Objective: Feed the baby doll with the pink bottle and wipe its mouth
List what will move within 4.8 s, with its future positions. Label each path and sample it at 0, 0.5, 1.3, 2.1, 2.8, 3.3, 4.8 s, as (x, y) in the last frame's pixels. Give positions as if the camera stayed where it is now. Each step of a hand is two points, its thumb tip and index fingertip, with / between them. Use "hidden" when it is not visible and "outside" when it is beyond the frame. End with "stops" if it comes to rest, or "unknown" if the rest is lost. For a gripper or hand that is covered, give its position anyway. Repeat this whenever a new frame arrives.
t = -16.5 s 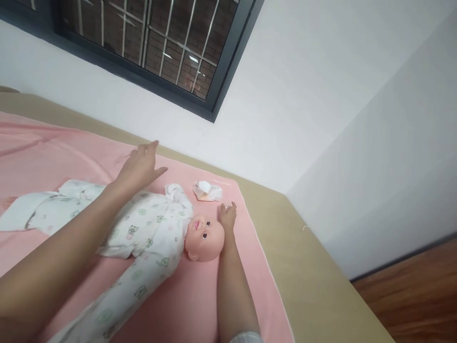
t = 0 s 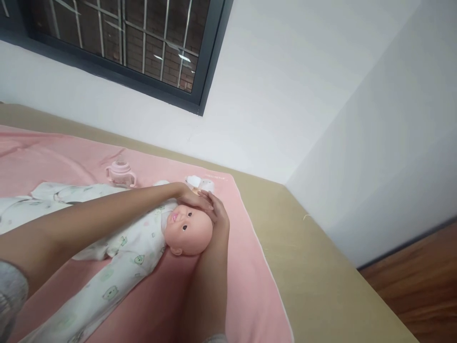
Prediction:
white tissue: (193, 182) (193, 182) (200, 183) (155, 201) (161, 216) (163, 212) (169, 213)
left hand: (217, 212)/(213, 224) (205, 201)/(201, 206) (169, 192)/(178, 179) (170, 206)/(177, 205) (171, 218)/(175, 219) (174, 209)/(174, 213) (181, 215)/(183, 218)

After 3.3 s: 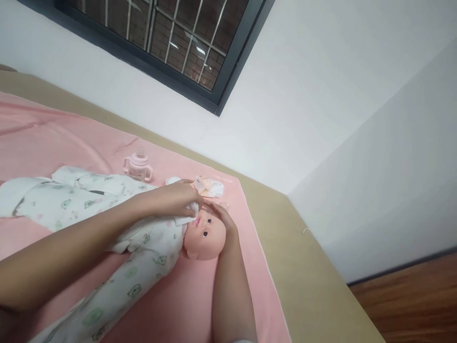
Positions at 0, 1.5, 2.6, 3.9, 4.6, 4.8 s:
left hand: (194, 212)/(194, 216) (201, 220)/(202, 222) (198, 212)/(200, 214) (190, 218)/(193, 219) (195, 212)/(197, 213) (196, 210)/(199, 212)

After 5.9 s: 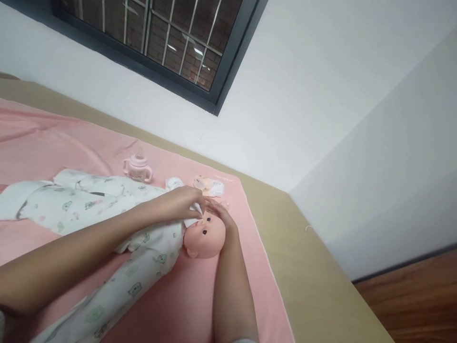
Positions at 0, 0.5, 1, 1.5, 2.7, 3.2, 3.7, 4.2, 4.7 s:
pink baby bottle with handles: (138, 168) (138, 168) (138, 168) (138, 168) (138, 168) (137, 166) (136, 165) (134, 161) (147, 155)
white tissue: (193, 214) (192, 203) (191, 188) (216, 182) (206, 182) stops
clear bottle cap: (224, 204) hidden hidden hidden hidden (227, 204) (226, 204) (226, 204) (233, 202)
left hand: (198, 215)/(201, 218) (197, 200)/(198, 202) (198, 188)/(195, 189) (172, 152)/(168, 154) (138, 164)/(130, 153) unknown
right hand: (211, 202)/(204, 198) (212, 201)/(205, 197) (207, 197)/(197, 194) (221, 188)/(220, 185) (219, 190)/(217, 185) (223, 205)/(231, 196) (222, 208)/(230, 197) (222, 208)/(230, 197) (227, 202)/(238, 195)

